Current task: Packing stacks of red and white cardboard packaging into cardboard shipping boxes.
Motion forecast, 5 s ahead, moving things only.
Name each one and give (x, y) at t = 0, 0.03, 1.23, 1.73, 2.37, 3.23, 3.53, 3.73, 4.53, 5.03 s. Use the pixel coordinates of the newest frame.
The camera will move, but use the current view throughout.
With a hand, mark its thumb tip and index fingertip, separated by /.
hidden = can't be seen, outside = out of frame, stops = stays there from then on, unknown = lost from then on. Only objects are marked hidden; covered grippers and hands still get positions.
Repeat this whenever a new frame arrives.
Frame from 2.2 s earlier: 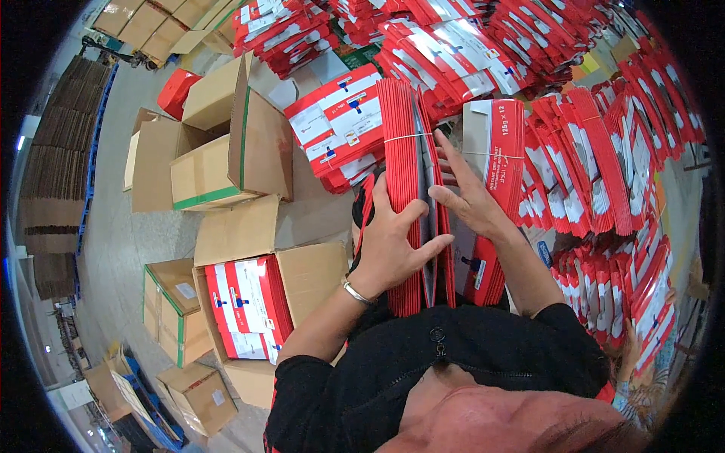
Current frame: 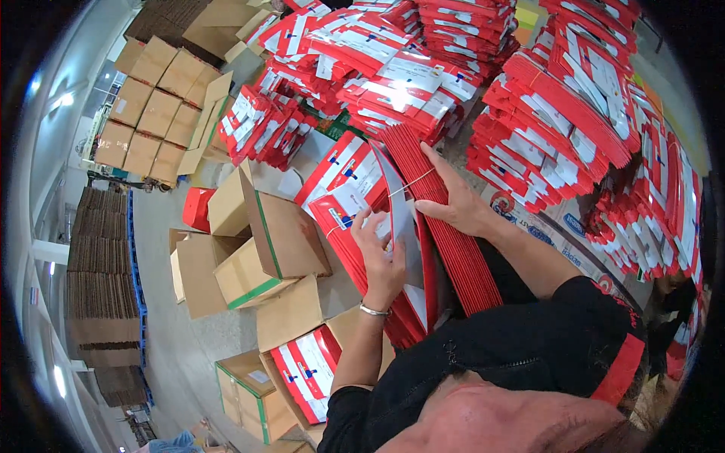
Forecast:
banded bundle of red and white flat cartons: (436, 226) (435, 227) (425, 228) (423, 230) (419, 233) (418, 232) (412, 233) (411, 233) (405, 234) (402, 236)
left hand: (395, 237)/(380, 212) (398, 238)/(386, 215) (423, 245)/(404, 241) (417, 246)/(406, 241) (410, 246)/(399, 240) (423, 249)/(409, 241) stops

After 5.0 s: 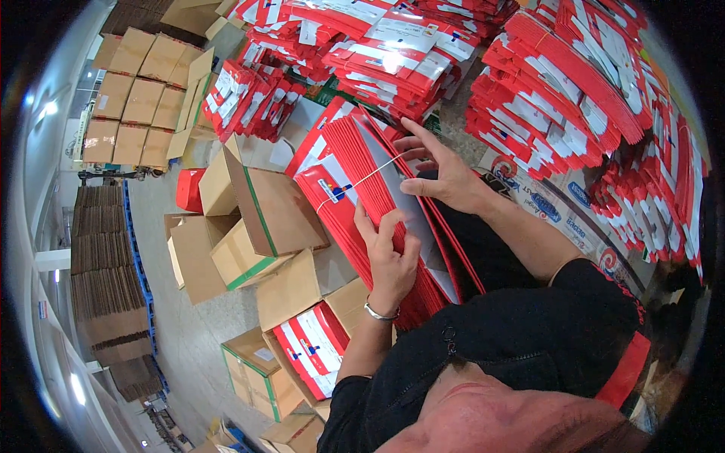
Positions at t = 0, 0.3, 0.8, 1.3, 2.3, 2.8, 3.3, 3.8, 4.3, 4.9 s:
banded bundle of red and white flat cartons: (340, 220) (340, 220) (379, 241) (377, 248) (311, 380) (311, 380) (311, 380) (311, 380) hidden hidden
banded bundle of red and white flat cartons: (397, 213) (395, 210) (413, 217) (432, 205) (326, 309) (333, 352) (322, 353) (255, 302) (275, 358) (331, 350)
left hand: (422, 230)/(406, 219) (430, 232)/(411, 219) (402, 243)/(359, 204) (355, 235)/(327, 225) (308, 363)/(314, 345) (348, 373)/(345, 391) (333, 372)/(325, 390) (309, 384)/(275, 399) (288, 404)/(271, 403) (360, 389)/(347, 382)
right hand: (402, 187)/(405, 121) (401, 188)/(406, 122) (412, 201)/(372, 181) (421, 223)/(420, 222) (317, 272)/(313, 260) (341, 315)/(314, 309) (343, 312)/(315, 296) (310, 276)/(308, 266) (263, 305)/(259, 295) (312, 296)/(300, 300)

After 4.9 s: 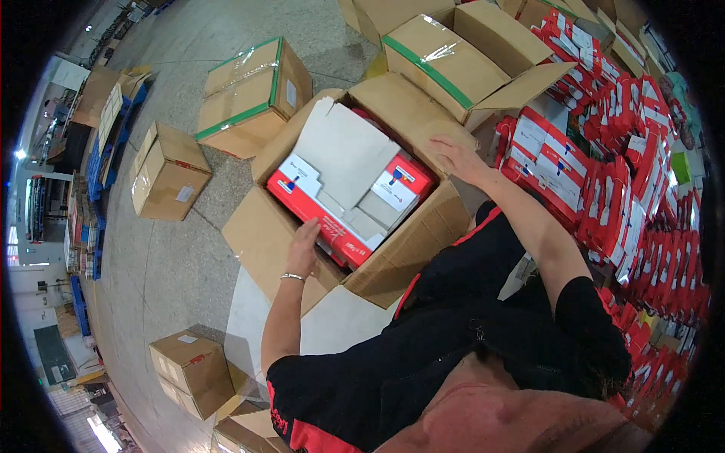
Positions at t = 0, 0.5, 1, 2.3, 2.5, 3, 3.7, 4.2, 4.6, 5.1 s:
banded bundle of red and white flat cartons: (349, 183) (353, 182) (350, 177) (347, 185) (365, 176) stops
left hand: (312, 236)/(315, 217) (333, 203)/(292, 200) (336, 203)/(299, 200) (306, 194)/(275, 188) (354, 166)/(342, 142) (381, 164)/(375, 144) (366, 156)/(353, 131) (323, 181)/(308, 163) (314, 178)/(300, 161) (434, 194)/(431, 163)
right hand: (438, 158)/(427, 143) (408, 185)/(408, 157) (414, 195)/(408, 163) (580, 259)/(587, 249) (576, 253)/(582, 243) (578, 264)/(584, 256) (577, 251)/(581, 244) (578, 252)/(582, 249) (573, 246)/(577, 241) (582, 254)/(587, 246)

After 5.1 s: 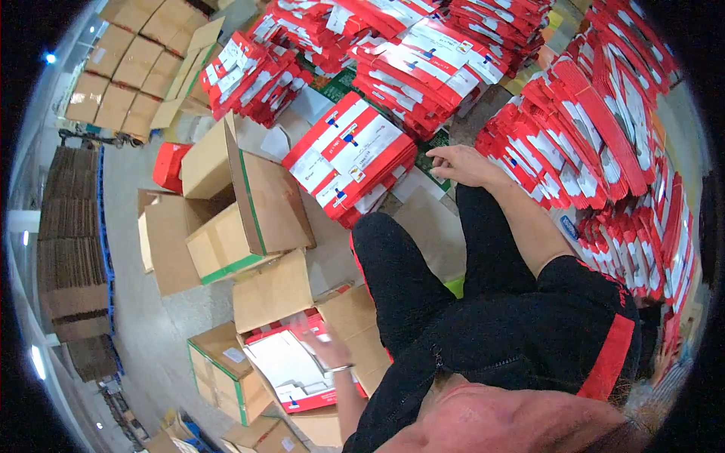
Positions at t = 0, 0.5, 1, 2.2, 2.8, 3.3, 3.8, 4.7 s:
banded bundle of red and white flat cartons: (385, 11) (385, 11) (385, 11) (387, 8) (375, 12) (335, 26) (341, 200) (346, 203)
banded bundle of red and white flat cartons: hidden hidden hidden hidden hidden outside (387, 14) (390, 2)
left hand: (327, 324)/(301, 319) (404, 285)/(364, 267) (401, 287)/(361, 269) (382, 19)/(377, 30) (377, 15)/(368, 21) (301, 47)/(302, 47) (285, 207)/(295, 212) (301, 210)/(299, 223)
right hand: (435, 172)/(431, 155) (435, 174)/(431, 157) (430, 177)/(426, 161) (424, 21)/(436, 21) (429, 10)/(432, 12) (428, 20)/(442, 18) (430, 9)/(444, 9) outside

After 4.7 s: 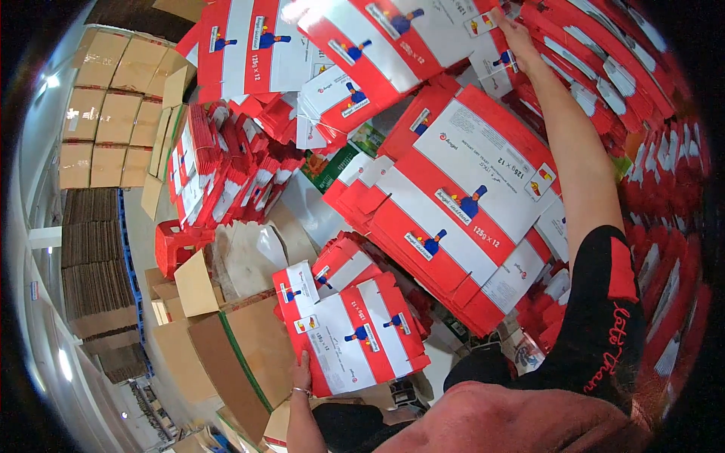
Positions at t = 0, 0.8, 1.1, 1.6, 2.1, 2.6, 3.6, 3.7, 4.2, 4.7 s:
banded bundle of red and white flat cartons: (353, 331) (317, 442) outside outside outside outside outside outside outside outside
banded bundle of red and white flat cartons: (402, 34) hidden hidden outside outside outside outside outside outside outside
left hand: (303, 350)/(304, 351) (270, 408)/(273, 396) (300, 445)/(295, 430) (373, 444)/(376, 433) (342, 447)/(335, 420) outside outside outside outside outside/(414, 440)

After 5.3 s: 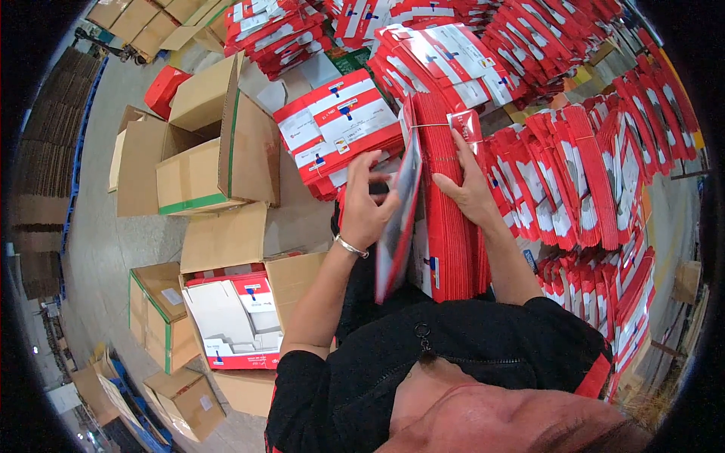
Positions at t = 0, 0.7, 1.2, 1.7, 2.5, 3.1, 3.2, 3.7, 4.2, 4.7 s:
banded bundle of red and white flat cartons: (431, 198) (424, 197) (421, 198) (415, 200) (406, 197) (404, 197) (404, 198) (399, 199) stops
left hand: (399, 196)/(387, 160) (422, 218)/(396, 199) (383, 207)/(378, 194) (417, 214)/(398, 205) (388, 214)/(379, 202) (389, 212)/(380, 199) (402, 214)/(390, 202) (400, 216)/(387, 201) (406, 221)/(384, 202) (410, 220)/(388, 206)
right hand: (436, 176)/(456, 133) (421, 177)/(440, 131) (423, 174)/(439, 129) (425, 172)/(436, 128) (414, 173)/(425, 133) (411, 172)/(420, 136) (410, 172)/(417, 138) (409, 172)/(414, 140) (408, 169)/(411, 140) (406, 169)/(407, 141)

